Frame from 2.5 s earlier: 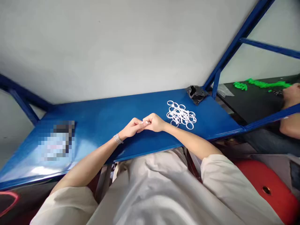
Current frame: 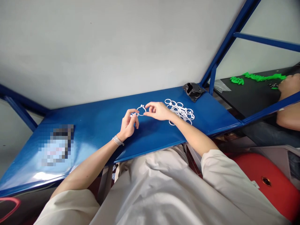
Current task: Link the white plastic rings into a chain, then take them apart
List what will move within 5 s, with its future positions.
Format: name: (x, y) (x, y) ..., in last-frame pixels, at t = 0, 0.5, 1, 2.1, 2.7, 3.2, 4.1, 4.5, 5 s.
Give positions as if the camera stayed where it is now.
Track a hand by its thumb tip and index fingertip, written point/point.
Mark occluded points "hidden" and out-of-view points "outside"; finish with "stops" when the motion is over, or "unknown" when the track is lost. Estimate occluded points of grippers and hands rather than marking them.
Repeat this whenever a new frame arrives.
chain of white plastic rings: (138, 112) (139, 119) (140, 121) (136, 117) (141, 121) (144, 115) (147, 118) (147, 117) (142, 115)
clear plastic bag: (221, 86) (220, 86) (255, 63) (216, 87) stops
left hand: (136, 115)/(138, 114) (139, 117)/(140, 117) (139, 118)/(141, 118) (136, 115)/(138, 115) (144, 120)/(147, 120) (139, 114)/(139, 112) (142, 117)/(140, 123) (143, 117)/(140, 123) (133, 111)/(132, 119)
right hand: (142, 114)/(146, 110) (218, 93)/(220, 91) (225, 84)/(223, 88) (141, 114)/(141, 115) (138, 125)/(135, 115) (141, 117)/(139, 111) (141, 118)/(144, 120) (140, 119)/(144, 120) (143, 120)/(144, 119)

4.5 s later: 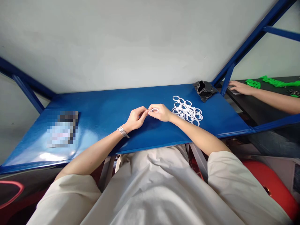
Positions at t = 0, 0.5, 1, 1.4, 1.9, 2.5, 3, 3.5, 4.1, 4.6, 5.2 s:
chain of white plastic rings: (154, 111) (149, 109) (154, 108) (151, 113) (151, 113) (149, 114) (149, 115) (148, 116) (148, 118) (148, 109) (149, 110)
white plastic ring: hidden hidden hidden hidden hidden hidden (154, 117) (152, 114) (153, 114) (155, 110) (155, 110)
left hand: (150, 111)/(147, 117) (141, 104)/(139, 112) (139, 105)/(137, 110) (151, 111)/(148, 112) (153, 112)/(149, 114) (155, 113)/(151, 122) (155, 117)/(153, 118) (154, 115)/(151, 118) (154, 116)/(149, 120) (151, 110)/(153, 112) (152, 114)/(151, 120)
right hand: (147, 113)/(150, 114) (149, 115)/(150, 113) (152, 107)/(151, 106) (149, 109)/(149, 107) (173, 107)/(174, 107) (178, 108)/(178, 108) (152, 116)/(154, 113) (148, 118)/(153, 115) (147, 119)/(153, 117) (153, 106)/(154, 108) (153, 105)/(153, 106)

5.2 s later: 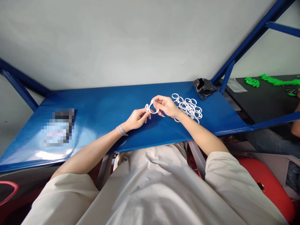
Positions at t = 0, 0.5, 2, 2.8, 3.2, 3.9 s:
chain of white plastic rings: (148, 108) (148, 110) (148, 109) (146, 114) stops
white plastic ring: (153, 108) (151, 107) (151, 107) (151, 109) (151, 110) (149, 112)
left hand: (151, 112)/(150, 118) (152, 114)/(151, 118) (151, 113)/(149, 109) (148, 109)/(147, 110) (148, 111)/(148, 111) (148, 111)/(144, 112)
right hand: (152, 103)/(152, 104) (150, 104)/(153, 104) (149, 106)/(153, 104) (148, 108)/(152, 105) (148, 108)/(152, 105) (148, 111)/(150, 107)

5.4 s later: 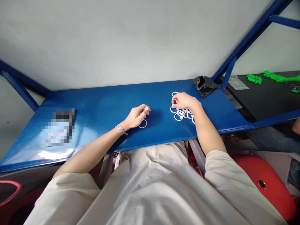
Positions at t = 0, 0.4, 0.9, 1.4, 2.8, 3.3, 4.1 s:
white plastic ring: (174, 109) (165, 105) (153, 111) (151, 114) (151, 115) (151, 104) hidden
right hand: (172, 108)/(174, 105) (165, 102)/(166, 100) (151, 109)/(151, 105) (147, 113)/(150, 113) (146, 113)/(150, 115) (148, 101)/(153, 105) (147, 112)/(150, 109)

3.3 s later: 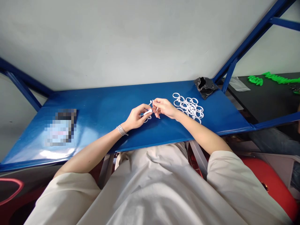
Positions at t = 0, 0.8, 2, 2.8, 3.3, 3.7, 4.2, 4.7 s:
white plastic ring: hidden hidden hidden (165, 96) (148, 111) (151, 115) (149, 110) (150, 114)
left hand: (152, 113)/(150, 111) (148, 108)/(146, 109) (152, 114)/(151, 113) (150, 112)/(145, 112) (149, 109)/(137, 115) (154, 117)/(137, 119) (147, 108)/(143, 114) (146, 106)/(146, 112)
right hand: (149, 101)/(153, 106) (148, 113)/(151, 110) (151, 105)/(154, 104) (165, 98)/(166, 100) (149, 107)/(150, 110) (145, 109)/(151, 117) (147, 108)/(149, 111) (147, 111)/(150, 114)

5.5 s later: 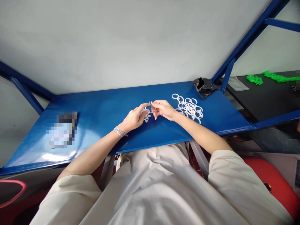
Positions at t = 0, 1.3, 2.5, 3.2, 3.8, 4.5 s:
chain of white plastic rings: (147, 115) (149, 115) (146, 114) (140, 121) (142, 123) (143, 126)
white plastic ring: hidden hidden (181, 100) (152, 116) (151, 115) (150, 118)
left hand: (148, 112)/(150, 106) (153, 116)/(150, 112) (147, 109)/(147, 103) (150, 117)/(148, 112) (150, 112)/(147, 116) (150, 116)/(147, 125)
right hand: (148, 102)/(153, 108) (149, 109)/(149, 111) (178, 102)/(180, 102) (146, 108)/(151, 115) (148, 113)/(149, 115) (147, 119)/(149, 123)

